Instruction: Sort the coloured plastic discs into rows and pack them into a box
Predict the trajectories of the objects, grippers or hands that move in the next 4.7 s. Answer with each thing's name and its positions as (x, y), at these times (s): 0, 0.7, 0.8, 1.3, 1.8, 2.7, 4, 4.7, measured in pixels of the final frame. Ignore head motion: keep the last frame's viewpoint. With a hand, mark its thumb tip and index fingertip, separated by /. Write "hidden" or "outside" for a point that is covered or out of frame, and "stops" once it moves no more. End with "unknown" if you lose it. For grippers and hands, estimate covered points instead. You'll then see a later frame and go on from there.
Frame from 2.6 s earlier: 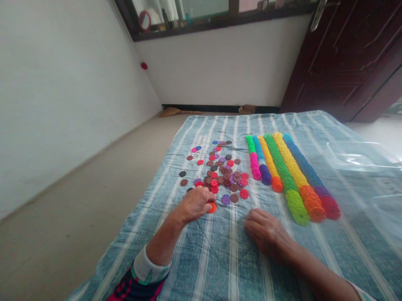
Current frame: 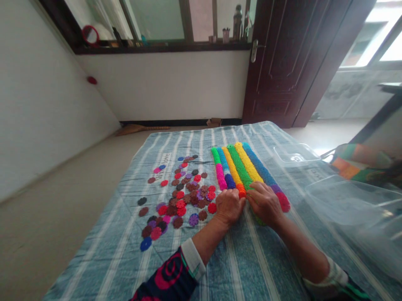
small stack of red discs: (181, 203) (181, 203) (181, 203) (181, 203) (173, 219) (175, 208) stops
left hand: (245, 198)/(237, 199) (195, 201)/(195, 206) (184, 201)/(185, 205) (177, 203)/(178, 207) (177, 211)/(177, 212) (178, 210)/(178, 210) (181, 212)/(180, 209) (184, 210)/(186, 205)
right hand: (248, 194)/(248, 199) (237, 211)/(235, 217) (229, 222)/(230, 230) (224, 228)/(227, 238) (218, 218)/(222, 227) stops

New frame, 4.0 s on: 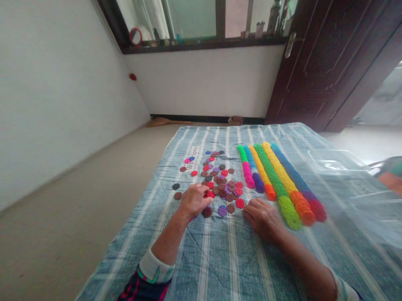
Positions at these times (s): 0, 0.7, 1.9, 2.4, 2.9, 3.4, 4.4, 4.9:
small stack of red discs: (210, 195) (211, 195) (211, 194) (212, 195) (214, 196) (215, 197) (221, 197) (220, 197)
left hand: (210, 198)/(208, 196) (211, 197)/(213, 193) (209, 197)/(209, 196) (210, 197)/(210, 198) (212, 197)/(213, 199) (211, 197)/(214, 201) (220, 198)/(221, 201) (220, 198)/(221, 202)
right hand: (246, 210)/(247, 218) (245, 210)/(248, 218) (245, 210)/(248, 218) (246, 210)/(248, 219) (245, 209)/(248, 217) (246, 206)/(247, 214) (247, 194)/(244, 196) (241, 198)/(241, 200)

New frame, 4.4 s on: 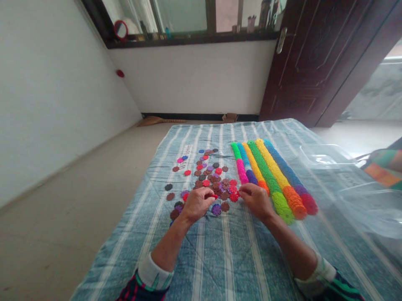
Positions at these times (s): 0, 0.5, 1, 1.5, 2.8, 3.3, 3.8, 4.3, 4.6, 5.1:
small stack of red discs: (214, 196) (213, 197) (213, 196) (213, 197) (227, 206) (230, 200) (230, 199) (227, 191) (225, 160) (225, 144)
red plastic disc: (235, 196) (234, 198) (233, 196) (232, 199) (229, 206) (231, 200) (230, 199) (228, 191) (225, 160) (225, 144)
left hand: (214, 198)/(215, 201) (214, 198)/(215, 201) (213, 197)/(214, 200) (213, 197)/(215, 200) (232, 209)/(231, 209) (232, 206)/(234, 203) (231, 201)/(232, 200) (225, 192)/(228, 191) (223, 162)/(224, 161) (225, 145)/(225, 144)
right hand: (241, 192)/(238, 194) (235, 196)/(235, 199) (233, 199)/(235, 200) (233, 200)/(232, 202) (231, 207)/(231, 208) (233, 201)/(229, 199) (232, 201)/(229, 199) (231, 201)/(229, 195) (233, 209)/(230, 215) (230, 209)/(229, 216)

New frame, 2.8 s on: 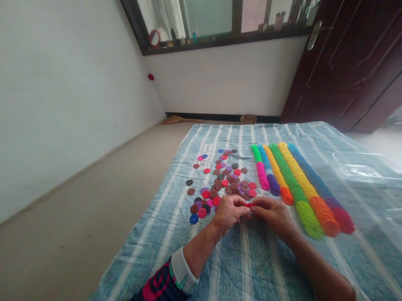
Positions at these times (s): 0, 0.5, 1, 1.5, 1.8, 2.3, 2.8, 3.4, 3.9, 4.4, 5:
small stack of red discs: (247, 206) (251, 201) (251, 199) (249, 191) (246, 159) (245, 144) hidden hidden (247, 144) stops
red plastic disc: (249, 206) (252, 201) (251, 199) (250, 191) (246, 160) (245, 144) hidden hidden (247, 144) stops
left hand: (252, 210)/(251, 209) (252, 207)/(254, 204) (251, 201)/(252, 200) (245, 191)/(248, 191) (243, 161)/(244, 161) (245, 145)/(245, 144) unknown
right hand: (251, 207)/(250, 209) (253, 202)/(248, 200) (252, 202)/(248, 199) (251, 201)/(248, 195) (252, 210)/(249, 216) stops

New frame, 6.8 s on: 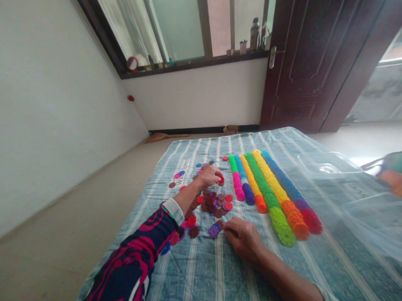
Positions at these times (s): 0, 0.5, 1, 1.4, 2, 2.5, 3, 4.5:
red plastic disc: (221, 181) (225, 157) stops
red plastic disc: (229, 198) (229, 198) (229, 198) (229, 198) (229, 198) (229, 198) (230, 198) (230, 182)
red plastic disc: (228, 207) (228, 207) (228, 207) (228, 207) (228, 207) (228, 207) (228, 207) (230, 182)
left hand: (218, 180)/(223, 180) (223, 159)/(227, 159) (224, 159)/(228, 159) (223, 159)/(225, 156) (223, 160)/(224, 158) (227, 199)/(227, 198) (229, 199)/(227, 198) (228, 183)/(230, 184)

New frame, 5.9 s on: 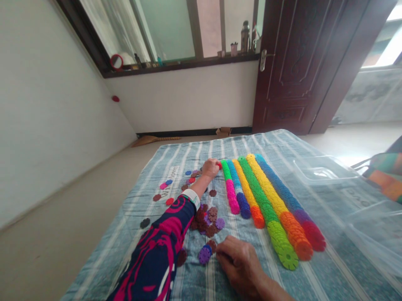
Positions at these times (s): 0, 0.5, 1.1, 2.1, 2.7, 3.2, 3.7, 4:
red plastic disc: hidden hidden (193, 181) (206, 171) (219, 166) stops
left hand: (217, 167)/(220, 165) (212, 168)/(216, 167) (191, 182)/(190, 184) (203, 172)/(204, 173) (215, 168)/(218, 168) stops

